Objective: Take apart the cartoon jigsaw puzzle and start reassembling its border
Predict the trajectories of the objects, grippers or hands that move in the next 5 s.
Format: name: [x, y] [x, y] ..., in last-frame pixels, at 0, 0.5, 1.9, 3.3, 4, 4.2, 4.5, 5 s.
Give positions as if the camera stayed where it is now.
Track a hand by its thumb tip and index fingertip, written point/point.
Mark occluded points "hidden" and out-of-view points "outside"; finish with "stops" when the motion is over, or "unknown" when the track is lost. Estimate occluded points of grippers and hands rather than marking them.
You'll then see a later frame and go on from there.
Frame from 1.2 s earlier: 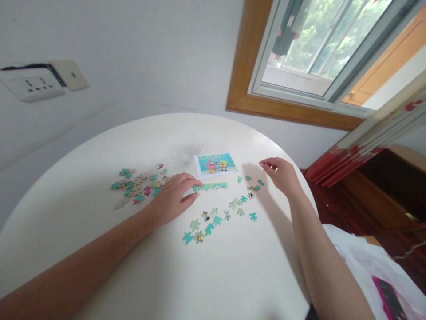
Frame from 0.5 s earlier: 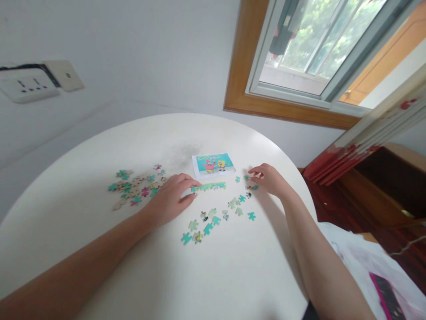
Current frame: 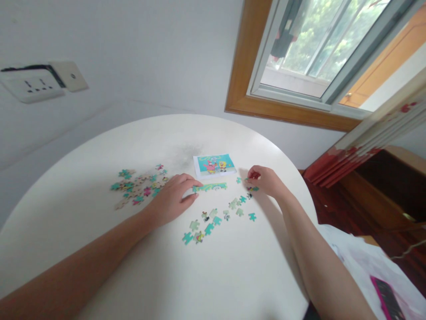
pale green and teal edge piece: [248, 180] [229, 182] stops
left hand: [197, 194]/[202, 188] [196, 193]/[202, 188] [197, 194]/[202, 188] [196, 194]/[201, 188] [193, 193]/[199, 186] [194, 193]/[200, 187] [195, 212]/[201, 208] [186, 232]/[196, 224]
right hand: [249, 181]/[249, 179] [231, 181]/[231, 184] [235, 181]/[231, 183] [253, 165]/[250, 167] [250, 170]/[246, 172] stops

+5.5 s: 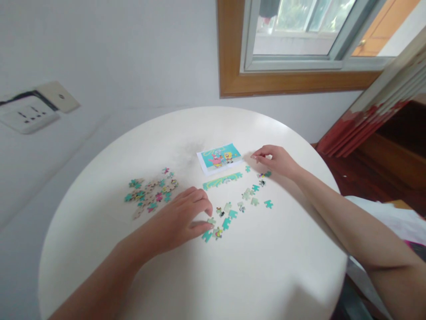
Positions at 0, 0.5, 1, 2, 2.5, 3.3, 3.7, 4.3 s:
left hand: [209, 224]/[209, 219] [205, 214]/[207, 217] [204, 212]/[206, 216] [205, 213]/[206, 216] [204, 212]/[207, 216] [204, 212]/[207, 216] [204, 212]/[207, 215] [202, 190]/[205, 178]
right hand: [257, 157]/[252, 159] [260, 161]/[253, 163] [251, 171]/[248, 168] [245, 171]/[241, 171] [247, 176]/[242, 171] [250, 172]/[243, 173] [264, 156]/[257, 157] [276, 161]/[274, 163]

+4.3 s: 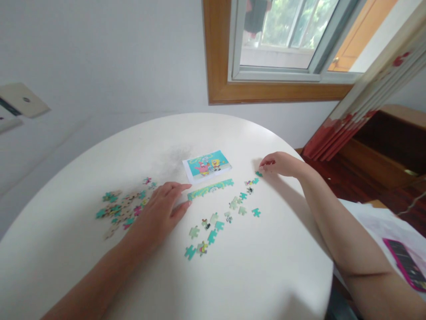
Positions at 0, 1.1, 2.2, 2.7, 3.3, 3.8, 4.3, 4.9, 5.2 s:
teal corner piece: [219, 226] [219, 226] [219, 226] [220, 229] [218, 232] [238, 177] [235, 180] stops
right hand: [263, 168]/[262, 170] [255, 198]/[248, 199] [223, 229]/[217, 229] [226, 231]/[220, 230] [224, 233]/[222, 236] [242, 178]/[240, 178] [238, 178]/[235, 179] stops

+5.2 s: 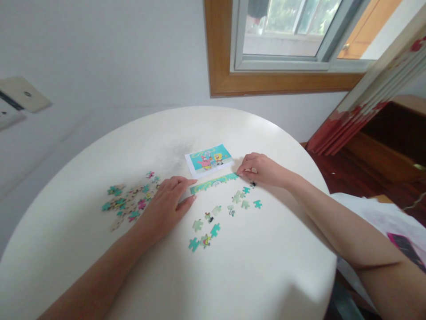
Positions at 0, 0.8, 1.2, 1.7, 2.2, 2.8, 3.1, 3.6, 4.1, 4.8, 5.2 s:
left hand: [193, 197]/[196, 183] [187, 195]/[186, 196] [188, 195]/[187, 195] [188, 193]/[188, 194] [187, 192]/[188, 191] [192, 189]/[196, 176] [189, 186]/[193, 174] [173, 191]/[185, 186] [179, 189]/[187, 187] [180, 192]/[188, 188] [181, 196]/[192, 194]
right hand: [244, 172]/[237, 175] [247, 173]/[243, 176] [246, 174]/[242, 177] [245, 172]/[242, 175] [243, 170]/[241, 173] [237, 170]/[229, 165] [233, 170]/[225, 164] [251, 165]/[242, 170] [248, 168]/[239, 172] [246, 196]/[236, 194] [246, 195]/[239, 198]

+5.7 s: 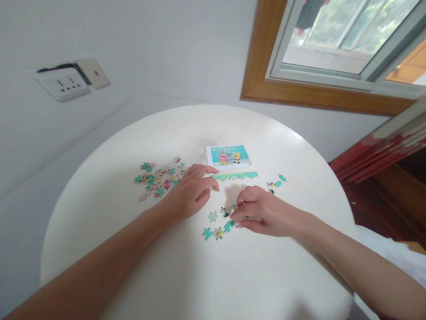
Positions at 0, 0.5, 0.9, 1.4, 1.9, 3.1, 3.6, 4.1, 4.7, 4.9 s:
teal puzzle piece: [228, 226] [230, 226] [233, 228] [233, 226] [219, 187] [229, 193] [230, 197] [223, 194] stops
left hand: [205, 188]/[218, 191] [211, 193]/[222, 193] [217, 200]/[226, 200] [229, 228]/[230, 224] [212, 187]/[212, 190] [223, 194]/[223, 198] [224, 199]/[225, 202] [218, 193]/[217, 196] stops
right hand: [240, 225]/[234, 222] [238, 226]/[233, 228] [238, 229]/[233, 228] [237, 226]/[237, 228] [240, 196]/[237, 195] [241, 191]/[232, 191] [238, 195]/[232, 197] [229, 210]/[223, 205] [216, 238]/[206, 233] [212, 240]/[213, 229]

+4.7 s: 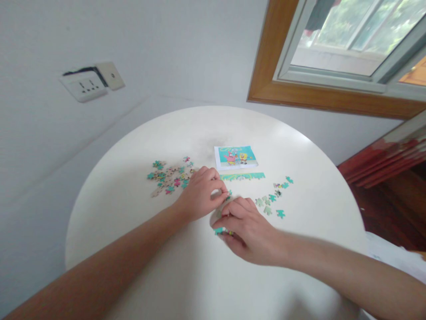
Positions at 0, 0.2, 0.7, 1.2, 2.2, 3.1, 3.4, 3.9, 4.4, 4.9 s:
teal puzzle piece: [219, 231] [219, 230] [218, 233] [228, 212] [237, 195] [237, 194] [237, 195] [232, 193] [233, 196] [235, 196]
left hand: [226, 193]/[223, 195] [226, 193]/[224, 196] [225, 193]/[224, 196] [224, 192]/[224, 195] [222, 193]/[224, 194] [221, 192]/[222, 194] [222, 193]/[224, 195] [224, 192]/[225, 195] [223, 193]/[228, 196] [225, 193]/[232, 184]
right hand: [223, 235]/[214, 230] [220, 237]/[220, 226] [223, 235]/[220, 230] [234, 213]/[230, 213] [241, 198]/[238, 193] [242, 199]/[238, 193] [241, 197]/[236, 190] [234, 199]/[231, 191] [235, 197]/[233, 196] [237, 198]/[238, 199]

